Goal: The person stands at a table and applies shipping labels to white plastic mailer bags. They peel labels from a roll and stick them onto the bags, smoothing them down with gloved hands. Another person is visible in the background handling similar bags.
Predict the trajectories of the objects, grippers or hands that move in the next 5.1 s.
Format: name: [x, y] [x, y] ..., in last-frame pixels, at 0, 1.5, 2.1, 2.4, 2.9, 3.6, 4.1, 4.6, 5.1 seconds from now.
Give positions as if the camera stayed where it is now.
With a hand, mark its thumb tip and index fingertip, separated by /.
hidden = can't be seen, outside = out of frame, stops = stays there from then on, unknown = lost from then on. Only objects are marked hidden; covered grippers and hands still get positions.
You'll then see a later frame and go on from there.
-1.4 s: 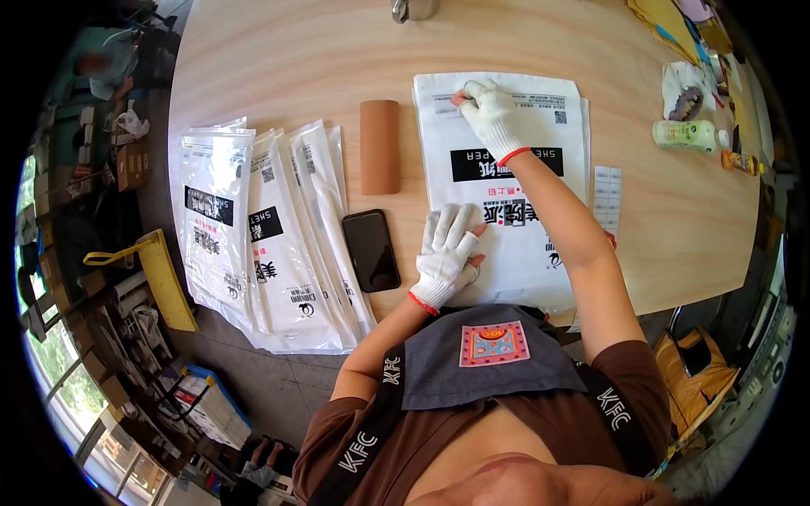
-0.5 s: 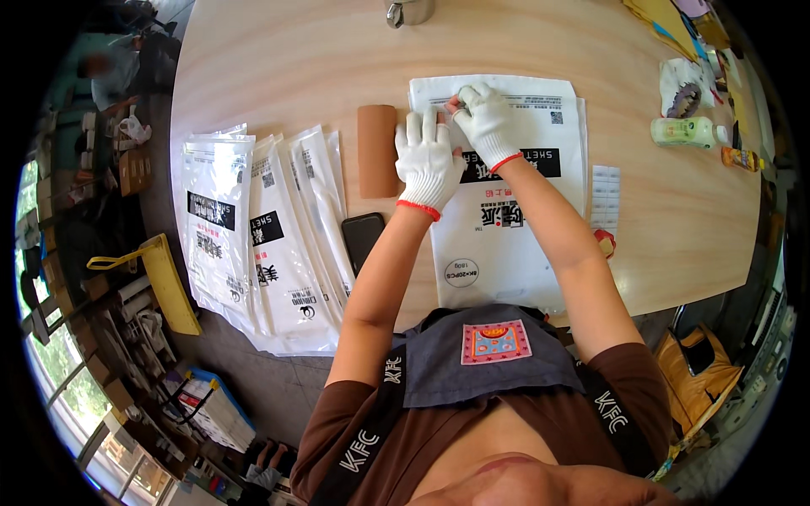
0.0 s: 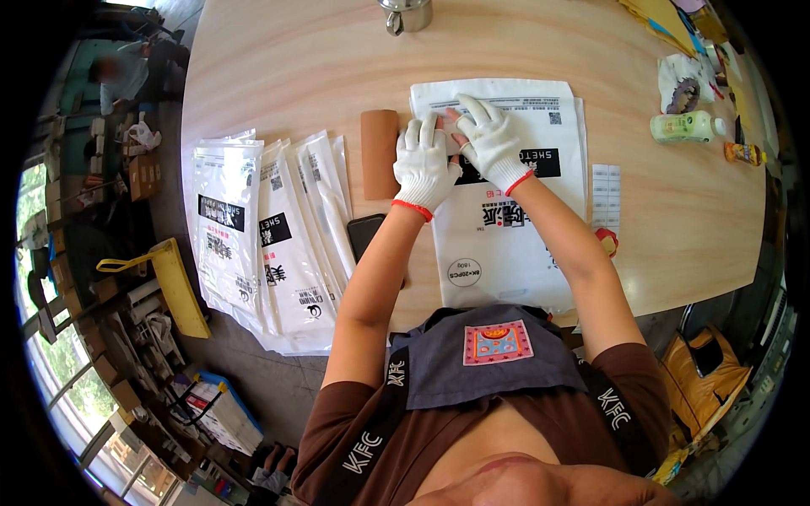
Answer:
stack of white printed plastic bags: [499, 192] [499, 192] [499, 192] [499, 192] [497, 199] [499, 201] [501, 197] [511, 258] [503, 238]
strip of white labels on blue backing: [606, 209] [606, 209] [612, 258] [612, 246] stops
left hand: [453, 162]/[440, 129] [555, 324]/[576, 308] [562, 274]/[579, 250] [437, 289]/[427, 260] [431, 289]/[415, 268] [429, 293]/[423, 271] [427, 298]/[428, 284] [460, 333]/[465, 323] [458, 289]/[453, 276]
right hand: [459, 132]/[454, 111] [641, 251]/[649, 243] [608, 318]/[599, 313] [569, 299]/[578, 280] [559, 277]/[572, 264] [552, 282]/[567, 273] [558, 261]/[552, 261] [556, 329]/[548, 320] [542, 300]/[541, 287]

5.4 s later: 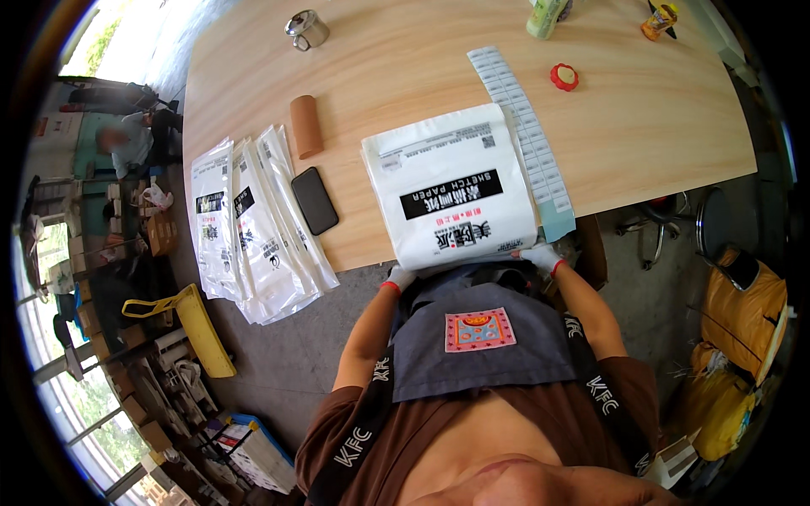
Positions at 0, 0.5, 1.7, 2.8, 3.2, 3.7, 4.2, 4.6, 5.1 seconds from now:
stack of white printed plastic bags: [456, 206] [457, 195] [448, 183] [448, 183] [456, 177] stops
strip of white labels on blue backing: [526, 134] [526, 134] [318, 28] [362, 121] [386, 125] [370, 131] [358, 138] stops
small white sticker label: hidden hidden hidden hidden hidden [398, 182] [398, 170] [400, 152] [400, 152]
left hand: [420, 234]/[419, 230] [410, 239]/[408, 237] [310, 59]/[313, 60] [334, 162]/[346, 158] [389, 176]/[398, 172] [387, 181]/[395, 170] [377, 189]/[381, 181] stops
right hand: [514, 256]/[513, 245] [514, 249]/[517, 241] [450, 121]/[451, 106] [445, 172]/[446, 172] [436, 186]/[430, 176] [406, 182]/[410, 172] [407, 167]/[408, 161] [408, 147]/[412, 148] [406, 146]/[412, 148]

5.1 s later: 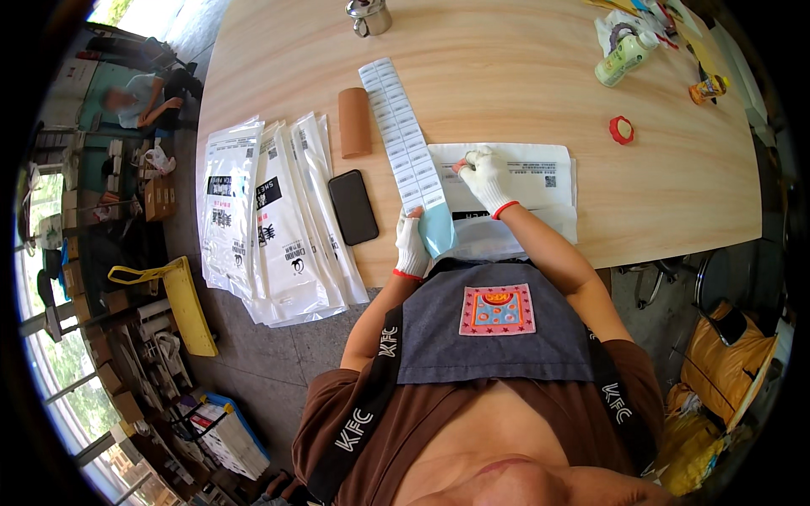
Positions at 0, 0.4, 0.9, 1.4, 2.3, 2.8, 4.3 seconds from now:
small white sticker label: hidden hidden hidden hidden hidden [438, 214] [450, 170]
left hand: [419, 209]/[422, 195] [420, 210]/[424, 195] [419, 208]/[422, 195] [384, 199]/[398, 189] [434, 207]/[443, 200] [427, 206]/[431, 196] [424, 207]/[428, 199]
right hand: [458, 167]/[463, 169] [459, 169]/[467, 160] [475, 148]/[482, 142] [484, 166]/[488, 163] [456, 203]/[456, 190] [454, 206]/[454, 200] [466, 150]/[473, 143]

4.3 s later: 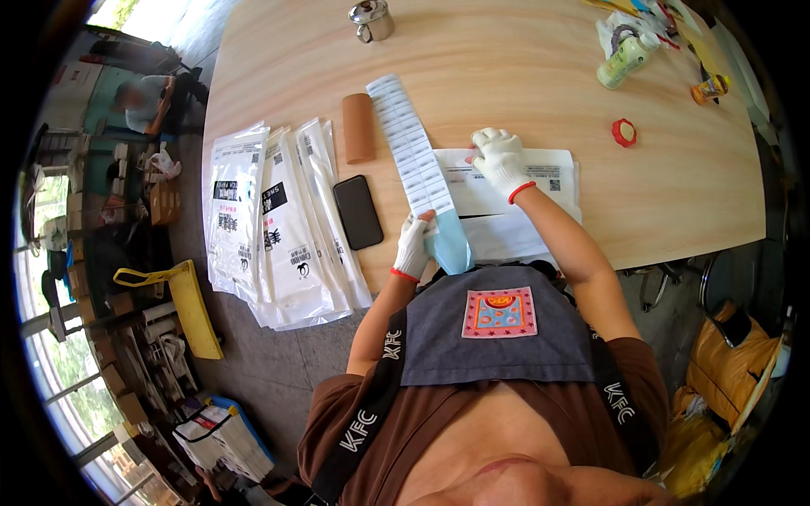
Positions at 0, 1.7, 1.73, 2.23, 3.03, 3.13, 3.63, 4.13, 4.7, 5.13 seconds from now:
strip of white labels on blue backing: [416, 167] [410, 171] [409, 171] [405, 172] [408, 178] [408, 179] [408, 179] [408, 179] [408, 180] [395, 177]
small white sticker label: hidden [439, 221] [438, 220] [440, 208] [452, 175] [453, 176] [453, 176] [454, 175] hidden hidden
left hand: [429, 211]/[433, 204] [430, 207]/[439, 204] [429, 208]/[439, 205] [420, 215]/[429, 211] [416, 222]/[421, 217] [416, 223]/[421, 217] [416, 223]/[422, 215] [417, 220]/[424, 212] [417, 220]/[425, 211] [384, 204]/[394, 192]
right hand: [470, 155]/[478, 148] [448, 217]/[451, 205] [447, 217]/[449, 205] [453, 206]/[451, 199] [462, 173]/[468, 174] [462, 174]/[468, 175] [462, 176]/[468, 171] [479, 154]/[484, 148] [485, 163]/[488, 163] [491, 247]/[496, 241]

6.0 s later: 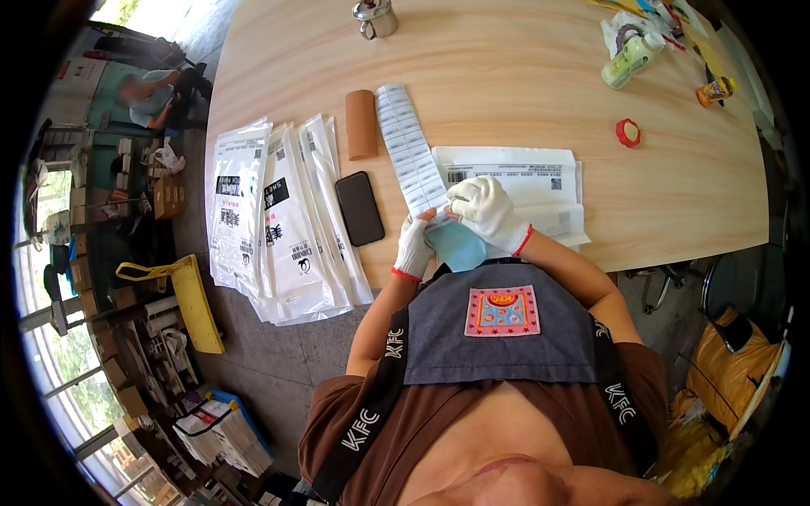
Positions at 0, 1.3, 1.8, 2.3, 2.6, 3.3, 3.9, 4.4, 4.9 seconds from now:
strip of white labels on blue backing: [419, 178] [409, 181] [409, 181] [410, 180] [410, 185] [414, 185] [411, 188] [407, 195] [407, 196]
small white sticker label: [438, 215] [454, 171] [455, 172] hidden hidden hidden hidden hidden hidden
small white sticker label: hidden hidden hidden hidden hidden hidden [432, 206] [455, 172] [454, 171]
left hand: [429, 209]/[438, 200] [429, 210]/[435, 207] [429, 209]/[434, 206] [429, 210]/[434, 204] [418, 216]/[423, 210] [428, 207]/[440, 200] [423, 214]/[432, 214] [416, 223]/[423, 214] [416, 222]/[423, 215]
right hand: [455, 213]/[456, 207] [467, 169]/[466, 172] [464, 169]/[470, 157] [483, 151]/[491, 149] [488, 164]/[492, 161] [481, 211]/[485, 205] [450, 203]/[448, 195] [467, 171]/[468, 173] [467, 169]/[468, 172]

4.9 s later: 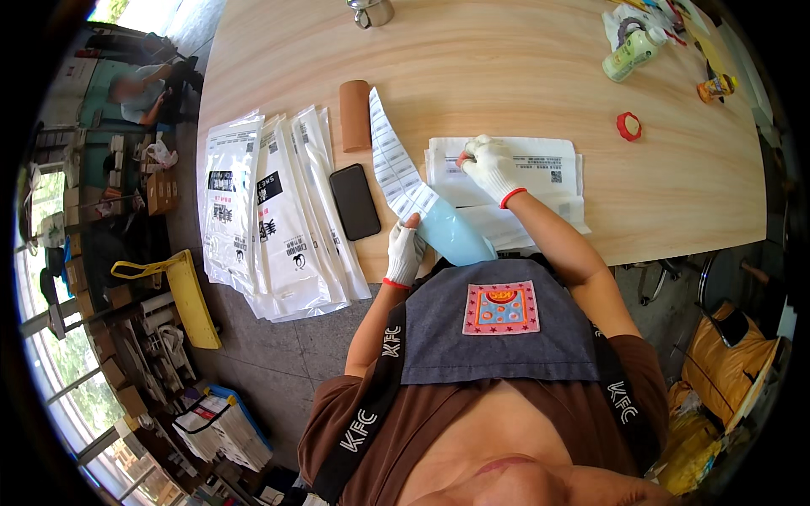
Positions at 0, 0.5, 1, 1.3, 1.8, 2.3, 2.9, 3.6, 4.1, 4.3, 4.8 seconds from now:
strip of white labels on blue backing: [404, 188] [403, 189] [405, 188] [405, 187] [404, 187] [363, 177] [342, 157] [408, 205] [413, 206] stops
small white sticker label: hidden hidden hidden hidden hidden hidden hidden [443, 203] [453, 193] [461, 165] [452, 164]
left hand: [413, 216]/[420, 208] [413, 216]/[420, 206] [414, 214]/[420, 204] [413, 214]/[419, 202] [413, 213]/[417, 200] [361, 201]/[363, 187] [359, 175]/[353, 153] [430, 211]/[431, 196] [431, 215]/[432, 209] [435, 224]/[435, 219] [436, 223]/[435, 220]
right hand: [465, 161]/[465, 164] [457, 162]/[467, 145] [478, 146]/[487, 140] [476, 144]/[486, 138] [482, 145]/[487, 145] [491, 161]/[492, 158] [496, 203]/[499, 200] [451, 214]/[446, 199] [461, 203]/[463, 196] [469, 161]/[473, 162] [459, 163]/[469, 164]

